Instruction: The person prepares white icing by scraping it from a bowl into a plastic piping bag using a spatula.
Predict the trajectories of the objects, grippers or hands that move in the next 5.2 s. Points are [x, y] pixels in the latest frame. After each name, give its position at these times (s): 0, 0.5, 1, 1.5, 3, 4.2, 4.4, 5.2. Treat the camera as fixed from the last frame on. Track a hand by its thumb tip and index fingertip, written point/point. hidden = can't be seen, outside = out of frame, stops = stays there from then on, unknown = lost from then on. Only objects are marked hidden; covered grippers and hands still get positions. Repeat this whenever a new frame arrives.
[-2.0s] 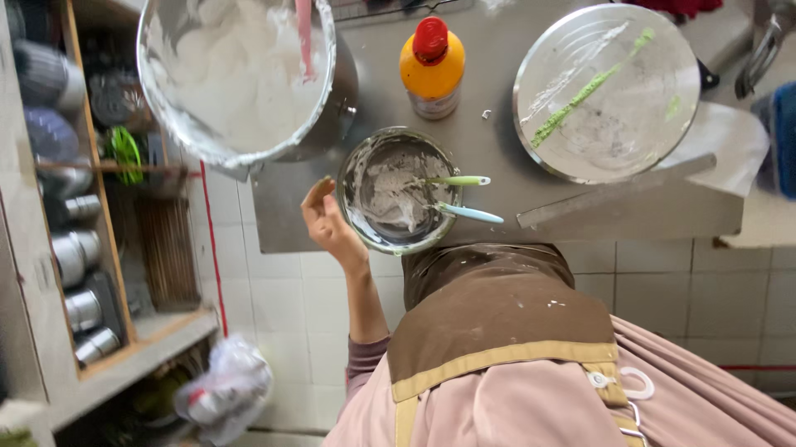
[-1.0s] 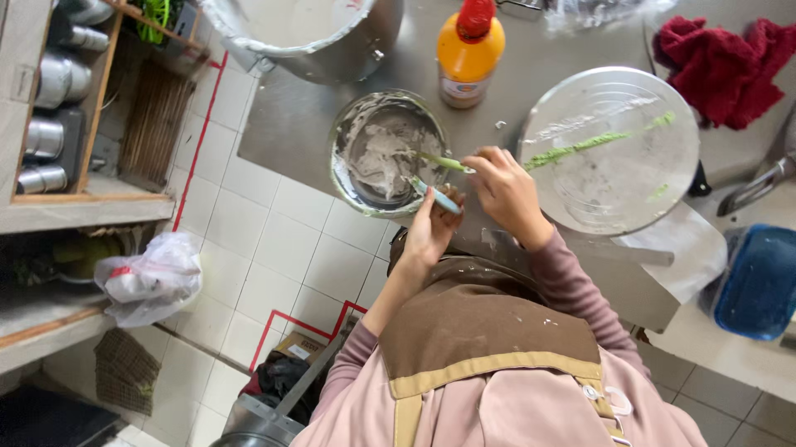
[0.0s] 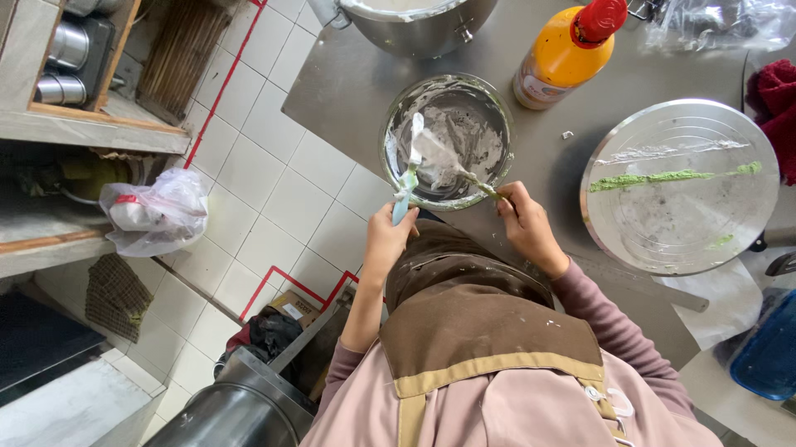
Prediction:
green-handled silicone spatula: [464, 173] [471, 173] [455, 213] [470, 209] [508, 154] [470, 169] [482, 175] [504, 163]
blue-handled offset palette knife: [408, 180] [413, 188] [420, 171] [430, 170] [401, 206] [414, 189] [414, 189] [392, 185]
left hand: [414, 210]/[412, 207] [416, 214]/[410, 211] [414, 205]/[405, 201] [425, 207]/[418, 211] [406, 222]/[400, 215] [403, 209]/[391, 196] [404, 208]/[394, 193] [393, 205]/[380, 198]
right hand: [498, 204]/[496, 199] [516, 198]/[515, 192] [495, 229]/[499, 226] [503, 227]/[509, 227] [533, 184]/[537, 189] [497, 197]/[499, 204] [512, 205]/[515, 212] [523, 197]/[531, 191]

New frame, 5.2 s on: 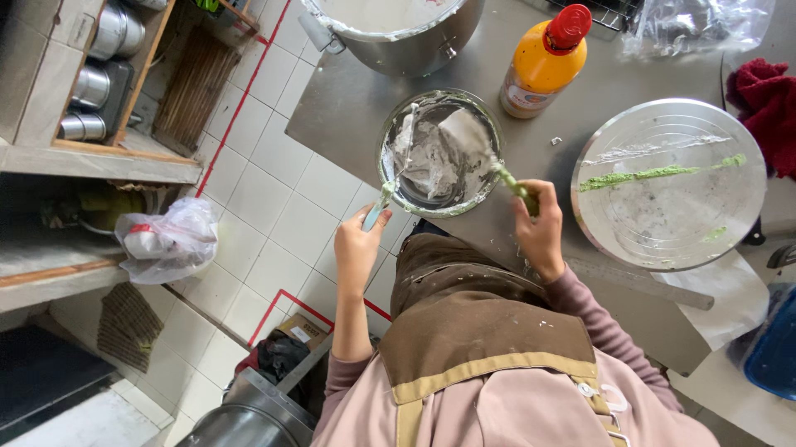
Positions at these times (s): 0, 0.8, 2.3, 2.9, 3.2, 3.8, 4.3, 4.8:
green-handled silicone spatula: [495, 165] [487, 172] [490, 162] [474, 168] [457, 150] [482, 175] [494, 171] [483, 173]
blue-handled offset palette knife: [388, 189] [400, 187] [400, 182] [404, 180] [430, 192] [407, 188] [399, 181] [398, 181]
left hand: [391, 209]/[379, 205] [400, 211]/[393, 213] [399, 207]/[392, 201] [403, 204]/[396, 200] [423, 217]/[419, 208] [405, 212]/[400, 207] [400, 205]/[391, 196] [399, 207]/[392, 199]
right hand: [516, 197]/[522, 190] [522, 194]/[522, 182] [516, 192]/[521, 190] [508, 193]/[507, 204] [491, 178]/[492, 178] [513, 198]/[514, 200] [528, 200]/[526, 210] [518, 197]/[526, 196]

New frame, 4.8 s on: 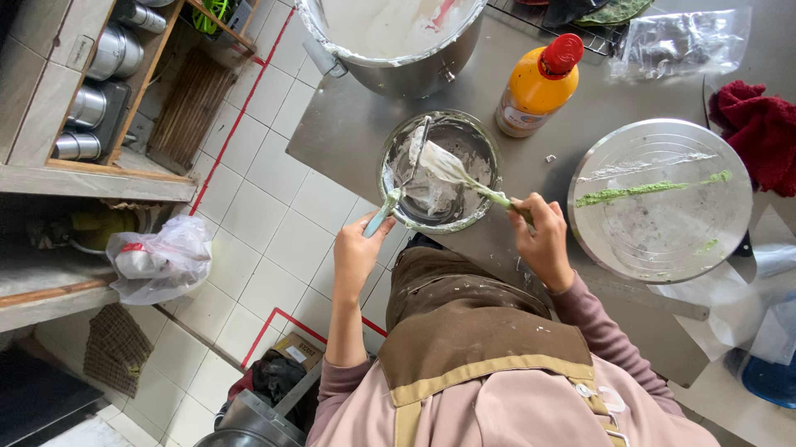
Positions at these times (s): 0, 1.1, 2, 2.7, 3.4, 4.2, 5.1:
green-handled silicone spatula: [476, 186] [446, 207] [485, 173] [616, 193] [624, 190] stops
blue-handled offset palette knife: [394, 195] [395, 201] [370, 210] [454, 198] [674, 260] [666, 186] [666, 198]
clear plastic piping bag: [756, 304] [756, 304] [756, 304] [756, 304] [756, 304] [756, 304] [779, 268]
left hand: [396, 220]/[389, 212] [390, 231]/[371, 217] [372, 240]/[377, 242] [459, 232]/[459, 233] [608, 273]/[620, 250] [518, 244]/[512, 222] [511, 243]/[510, 224]
right hand: [511, 209]/[519, 208] [481, 226]/[485, 226] [516, 205]/[525, 203] [617, 235]/[636, 232] [586, 282]/[599, 253] [642, 225]/[671, 219] [774, 305]/outside

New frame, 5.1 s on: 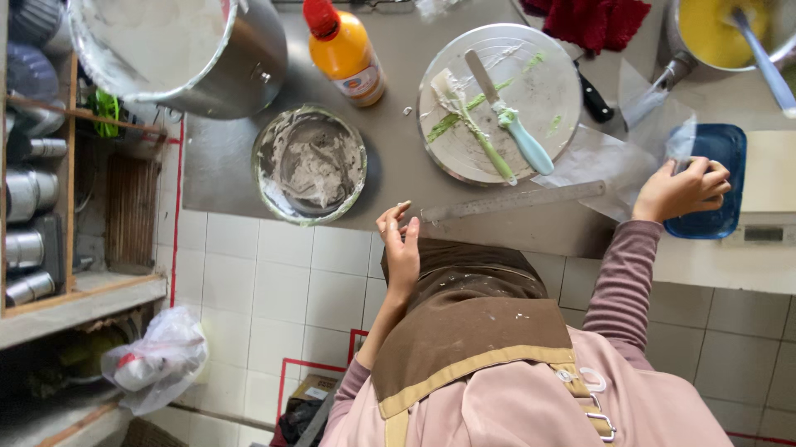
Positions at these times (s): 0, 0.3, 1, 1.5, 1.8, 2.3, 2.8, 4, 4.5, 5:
clear plastic piping bag: [653, 130] [596, 131] [357, 237] [388, 255] [387, 257] [388, 273] [385, 253] [391, 262] [388, 286] [361, 259]
left hand: [413, 221]/[407, 205] [458, 234]/[457, 215] [343, 273]/[341, 266] [384, 263]/[378, 268] [344, 277]/[348, 285] [340, 264]/[328, 241] [334, 288]/[325, 267] [420, 263]/[403, 239] [396, 269]/[406, 250] [364, 240]/[355, 235]
right hand: [666, 163]/[688, 163] [603, 161]/[584, 159] [401, 224]/[391, 204] [408, 235]/[393, 234] [408, 217]/[398, 226] [402, 268]/[378, 235] [401, 202]/[385, 208] [388, 214]/[387, 218] [392, 257]/[385, 259] [393, 267]/[375, 241]

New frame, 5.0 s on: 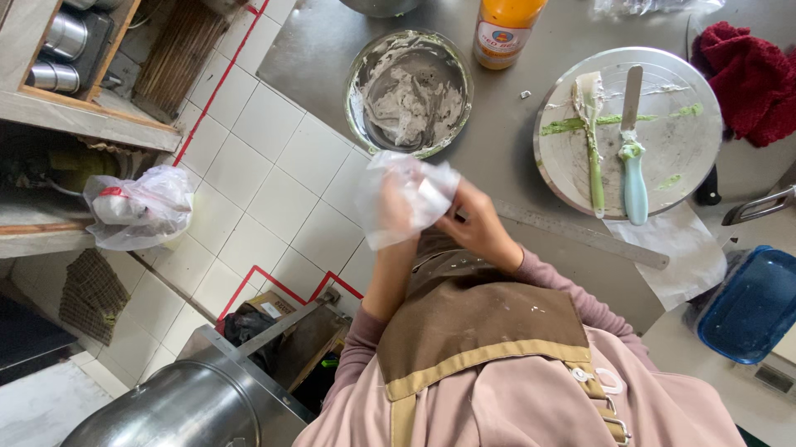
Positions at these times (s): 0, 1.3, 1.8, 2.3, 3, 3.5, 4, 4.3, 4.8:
small blue metal mixing bowl: [409, 94] [409, 94] [409, 94] [392, 106] [384, 117] [371, 118] [375, 121] [394, 139] [392, 130]
green-handled silicone spatula: [592, 142] [592, 142] [599, 150] [466, 131] [372, 103] [422, 98] [380, 99] [380, 106] [364, 113]
clear plastic piping bag: [405, 196] [363, 210] [370, 173] [359, 182] [346, 182] [344, 190] [334, 178] [343, 183] [338, 168]
left hand: [421, 179]/[415, 171] [359, 181]/[353, 168] [364, 142]/[369, 137] [368, 155]/[356, 146] [354, 170]/[353, 163] [350, 170]/[348, 168] [336, 147]/[339, 141] [348, 154]/[353, 145] [351, 151]/[354, 136]
right hand: [436, 218]/[434, 185] [582, 182]/[594, 178] [589, 196]/[607, 193] [492, 158]/[497, 158] [399, 111]/[405, 108] [446, 122]/[454, 127] [411, 113]/[416, 110] [407, 100]/[416, 97] [393, 110]/[394, 113]

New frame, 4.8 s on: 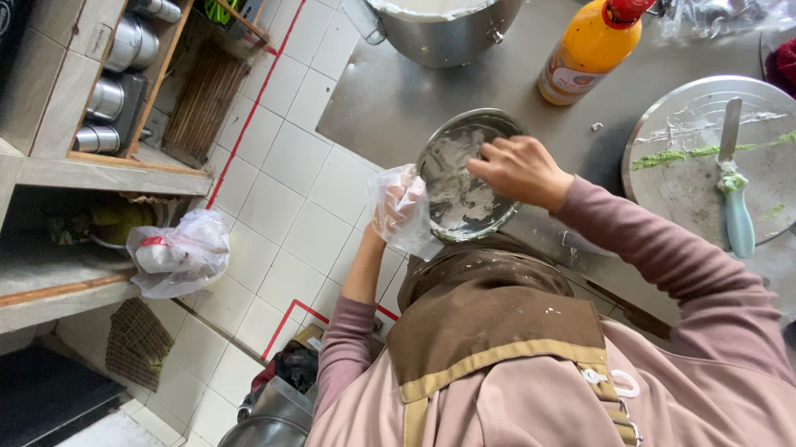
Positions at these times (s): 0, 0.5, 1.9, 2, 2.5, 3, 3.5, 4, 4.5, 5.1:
small blue metal mixing bowl: [471, 174] [466, 170] [471, 164] [472, 160] [473, 157] [469, 160] [467, 158] [450, 165] [456, 160] [459, 146]
green-handled silicone spatula: [458, 165] [475, 148] [483, 155] [503, 123] [498, 143] [496, 124] [509, 106] [488, 185] [466, 216] [487, 174]
clear plastic piping bag: [402, 210] [398, 205] [399, 196] [401, 192] [402, 193] [399, 190] [400, 188] [389, 212] [399, 219] [407, 227]
left hand: [415, 192]/[416, 176] [412, 179]/[416, 180] [422, 182]/[422, 175] [422, 183]/[422, 174] [423, 181]/[424, 172] [419, 181]/[419, 171] [416, 184]/[415, 161] [406, 195]/[405, 185] [411, 199]/[409, 196] [409, 201]/[410, 200]
right hand: [482, 158]/[483, 160] [503, 154]/[503, 158] [505, 166]/[505, 166] [529, 141]/[535, 149] [527, 143]/[530, 143] [532, 136]/[530, 137] [553, 120]/[542, 110] [518, 192]/[516, 192] [492, 223]/[492, 219] [517, 190]/[522, 186]

